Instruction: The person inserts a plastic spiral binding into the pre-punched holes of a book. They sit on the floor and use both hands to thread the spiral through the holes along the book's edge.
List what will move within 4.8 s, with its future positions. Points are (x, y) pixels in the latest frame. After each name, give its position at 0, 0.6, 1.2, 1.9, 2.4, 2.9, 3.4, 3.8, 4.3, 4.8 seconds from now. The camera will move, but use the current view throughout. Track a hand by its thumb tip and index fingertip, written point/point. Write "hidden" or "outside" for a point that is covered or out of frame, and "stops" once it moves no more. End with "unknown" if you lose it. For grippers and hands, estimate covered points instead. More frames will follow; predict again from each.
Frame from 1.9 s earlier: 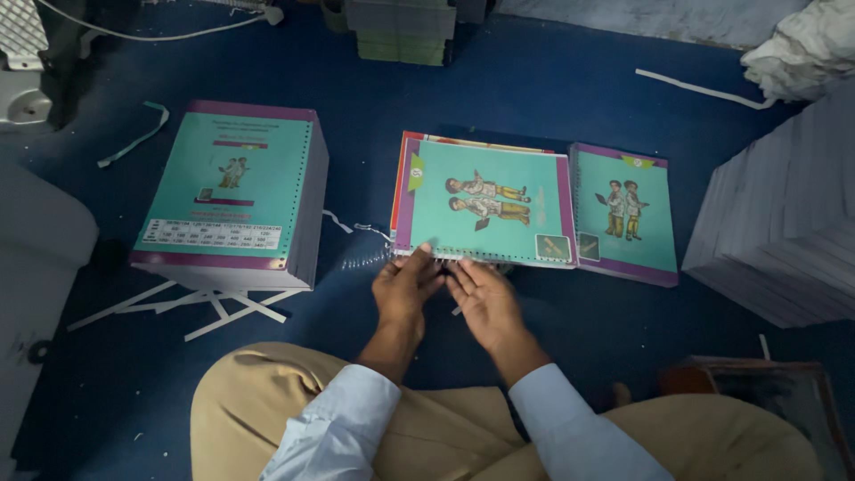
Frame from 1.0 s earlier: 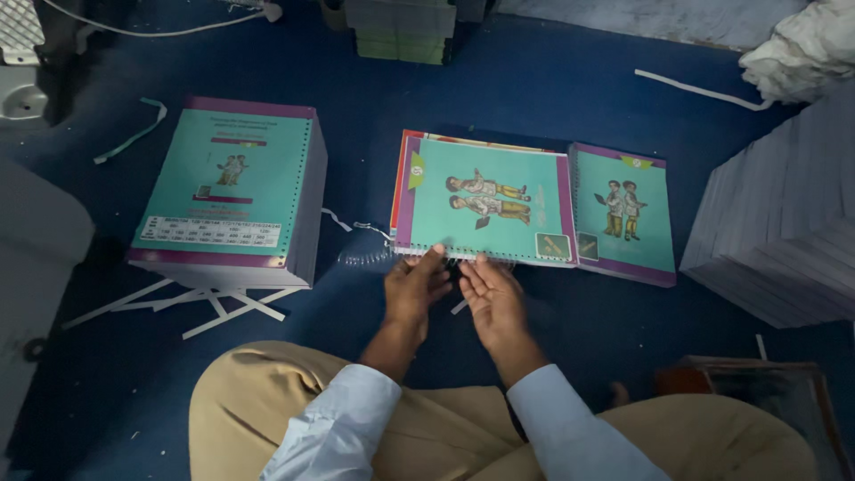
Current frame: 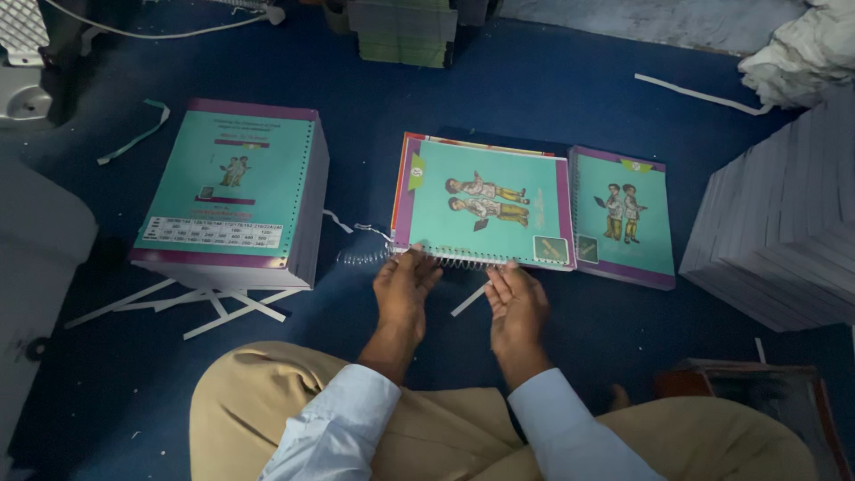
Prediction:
right hand: (513, 266)/(510, 265) (516, 256)/(501, 264) (518, 252)/(503, 260) (491, 255)/(491, 249) (509, 247)/(490, 251) (515, 248)/(493, 251) (497, 251)/(483, 246) (515, 250)/(494, 249) (504, 252)/(485, 252) (495, 242)/(480, 259)

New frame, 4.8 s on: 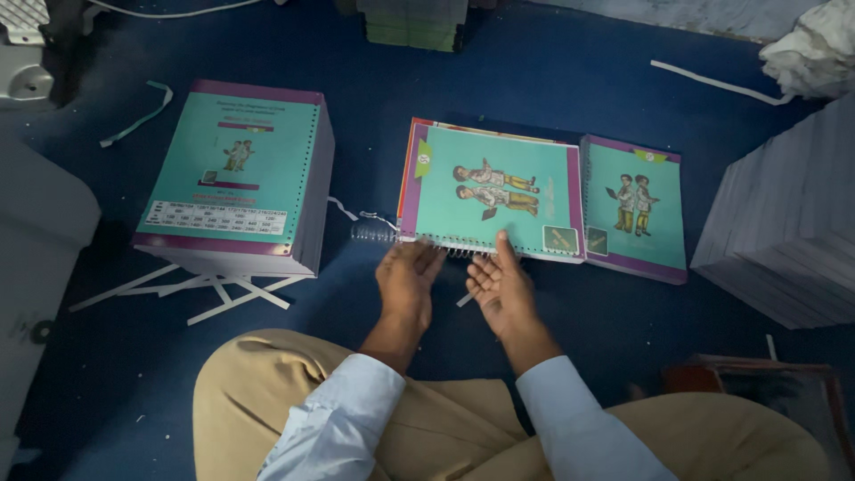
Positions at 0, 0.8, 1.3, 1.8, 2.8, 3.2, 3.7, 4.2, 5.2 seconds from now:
left hand: (420, 237)/(423, 233) (413, 233)/(415, 243) (443, 243)/(443, 241) (434, 234)/(438, 242) (432, 236)/(432, 238) (419, 240)/(423, 236) (419, 229)/(428, 234) (446, 235)/(445, 246) (437, 246)/(436, 235)
right hand: (502, 234)/(486, 251) (486, 247)/(476, 245) (483, 243)/(477, 250) (498, 246)/(486, 247) (529, 247)/(515, 253) (534, 240)/(506, 260) (506, 249)/(501, 243) (487, 256)/(493, 245) (505, 242)/(498, 250)

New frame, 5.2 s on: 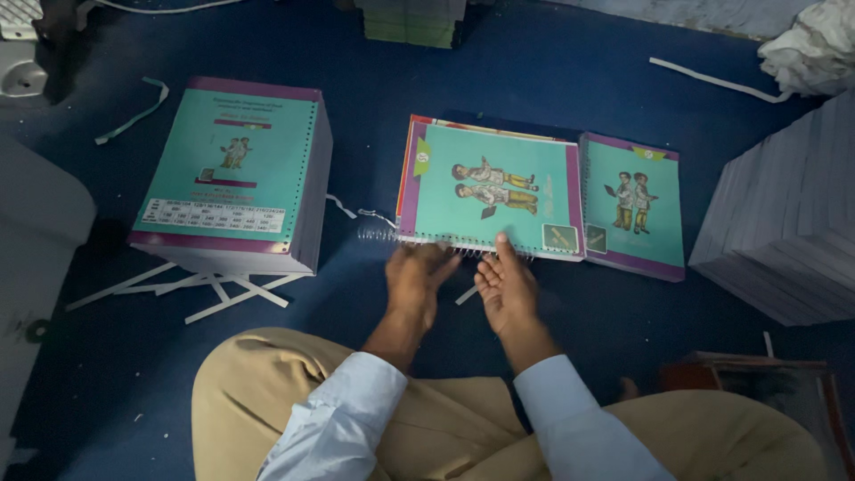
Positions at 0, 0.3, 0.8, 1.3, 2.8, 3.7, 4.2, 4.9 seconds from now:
left hand: (435, 244)/(434, 232) (443, 234)/(435, 243) (437, 231)/(436, 241) (429, 227)/(431, 237) (421, 232)/(431, 235) (426, 238)/(427, 236) (419, 233)/(426, 237) (451, 244)/(445, 238)
right hand: (502, 239)/(496, 247) (519, 247)/(508, 245) (533, 254)/(527, 252) (538, 242)/(519, 250) (487, 249)/(487, 243) (505, 239)/(495, 246) (533, 238)/(507, 248) (492, 237)/(486, 244)

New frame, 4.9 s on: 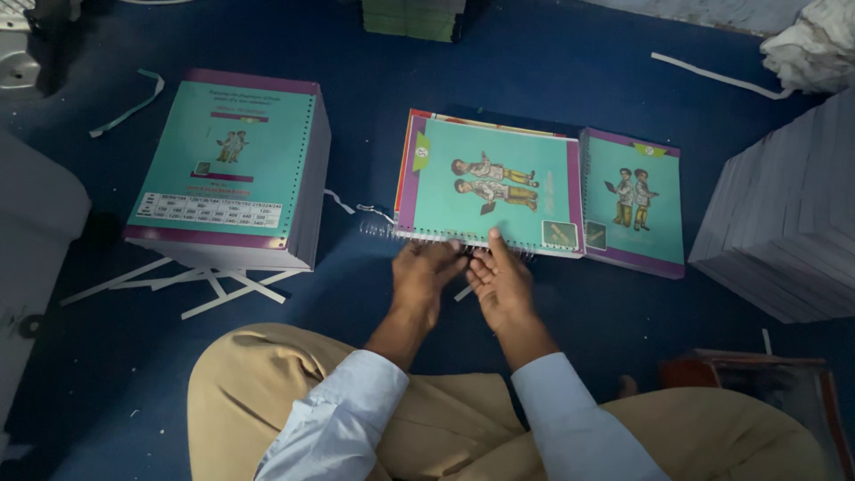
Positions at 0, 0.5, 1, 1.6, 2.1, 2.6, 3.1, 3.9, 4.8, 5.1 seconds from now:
left hand: (452, 240)/(447, 234) (420, 230)/(434, 231) (422, 223)/(425, 239) (415, 219)/(417, 241) (416, 220)/(419, 241) (418, 219)/(425, 234) (434, 235)/(430, 226) (439, 232)/(433, 234) (428, 223)/(431, 236) (419, 228)/(426, 228)
right hand: (493, 233)/(487, 240) (491, 242)/(488, 240) (512, 242)/(505, 240) (537, 244)/(523, 246) (542, 246)/(534, 245) (544, 239)/(528, 245) (544, 231)/(519, 252) (533, 235)/(512, 243) (505, 241)/(499, 236) (515, 232)/(500, 240)

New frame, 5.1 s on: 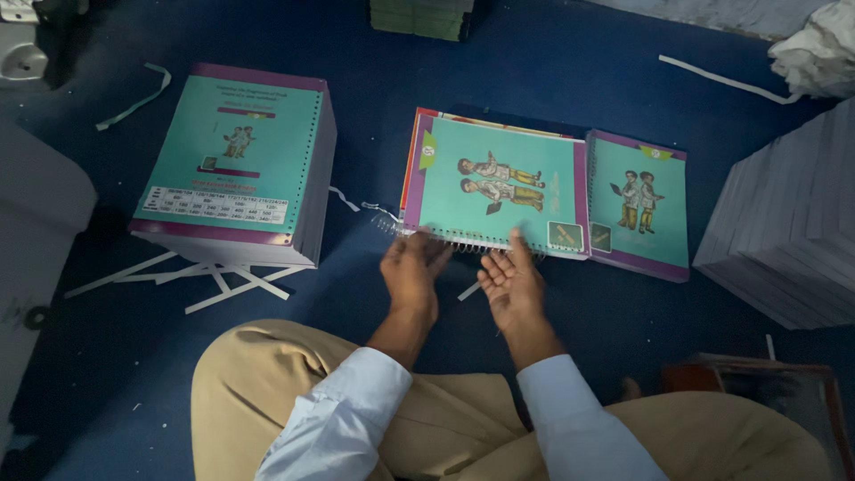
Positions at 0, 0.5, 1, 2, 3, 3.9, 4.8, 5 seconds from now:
right hand: (517, 234)/(502, 241) (555, 242)/(521, 252) (535, 245)/(524, 243) (496, 240)/(492, 244) (523, 238)/(509, 248) (551, 254)/(542, 247) (554, 240)/(535, 250) (554, 237)/(531, 254)

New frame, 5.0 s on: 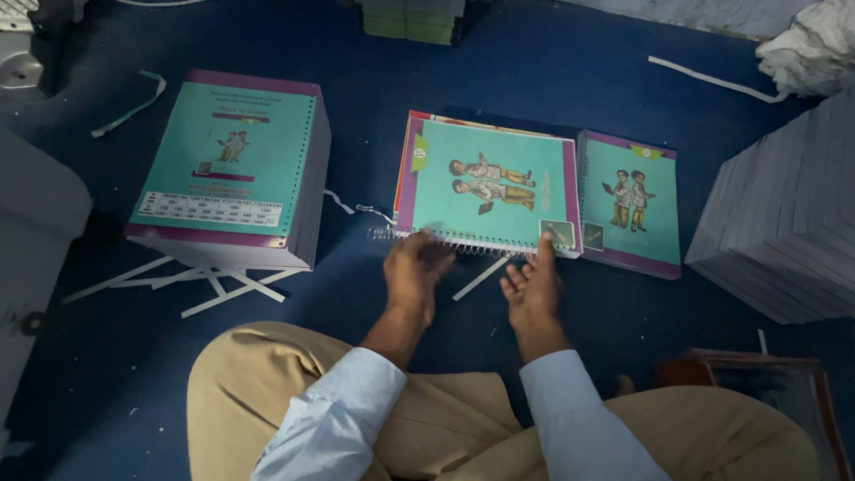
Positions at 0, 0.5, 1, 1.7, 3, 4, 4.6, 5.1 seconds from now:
right hand: (547, 238)/(526, 255) (550, 230)/(528, 255) (515, 245)/(512, 239) (489, 243)/(488, 240) (512, 245)/(499, 242) (527, 239)/(515, 247) (549, 252)/(539, 247) (555, 241)/(539, 249)

